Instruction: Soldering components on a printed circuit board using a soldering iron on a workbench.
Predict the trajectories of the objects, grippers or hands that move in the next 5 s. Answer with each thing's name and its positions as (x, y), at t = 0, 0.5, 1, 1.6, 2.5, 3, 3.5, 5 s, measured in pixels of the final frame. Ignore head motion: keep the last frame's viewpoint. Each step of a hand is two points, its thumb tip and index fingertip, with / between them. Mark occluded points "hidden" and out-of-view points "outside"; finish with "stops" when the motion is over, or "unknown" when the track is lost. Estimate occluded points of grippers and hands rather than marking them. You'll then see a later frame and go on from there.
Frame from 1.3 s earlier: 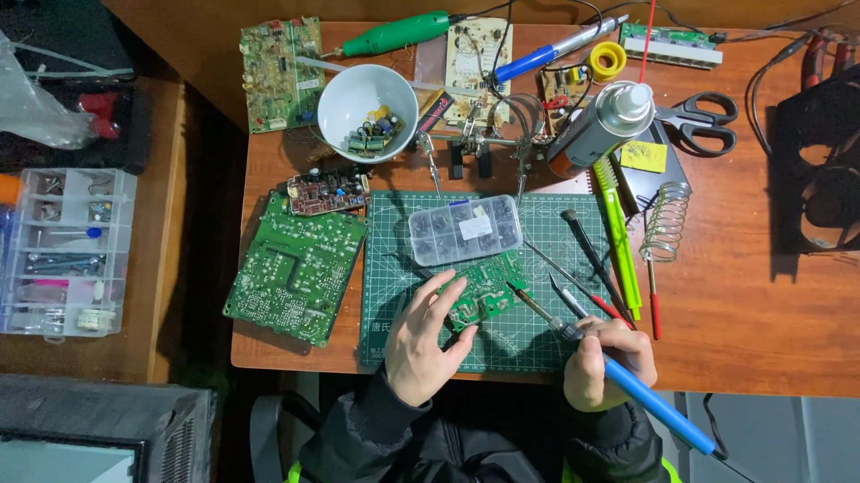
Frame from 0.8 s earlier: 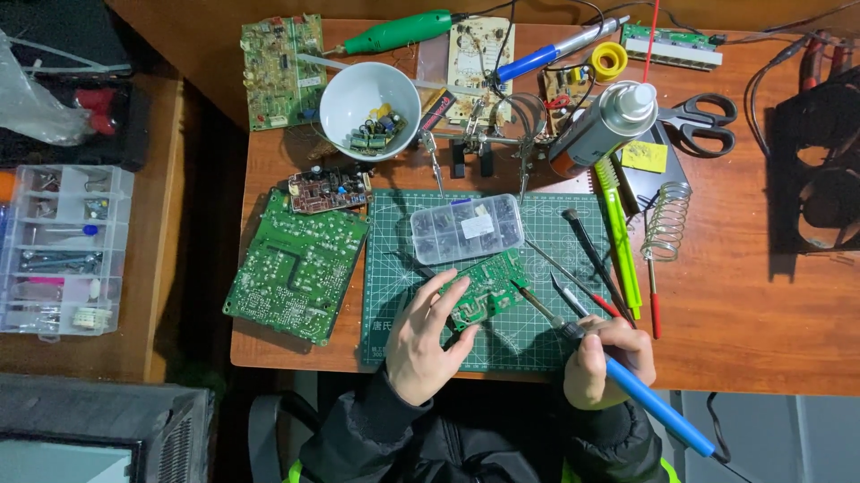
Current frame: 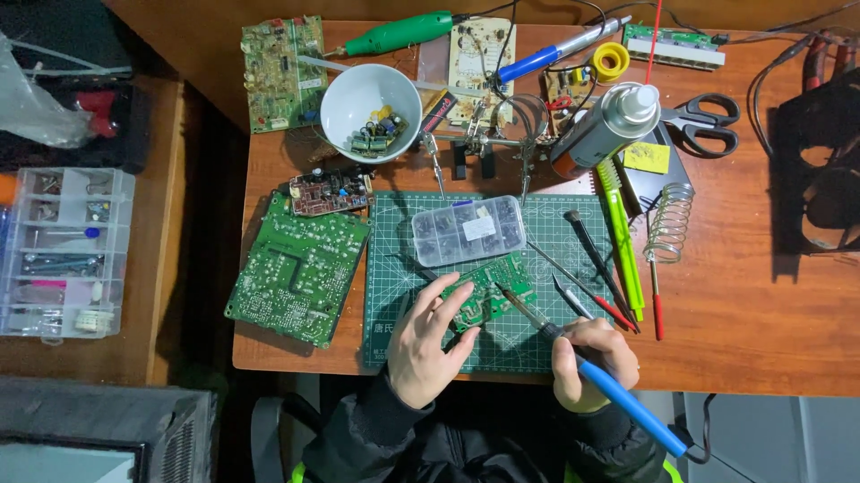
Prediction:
blue-handled soldering iron: (590, 370) (590, 377) (593, 385) (588, 381) (588, 381) (585, 379) (586, 385) (570, 383)
right hand: (562, 337)/(568, 342) (559, 341)/(567, 349) (565, 351)/(573, 358) (558, 344)/(564, 353) (563, 347)/(572, 355) (557, 341)/(564, 350) (561, 349)/(568, 357) (538, 349)/(547, 353)

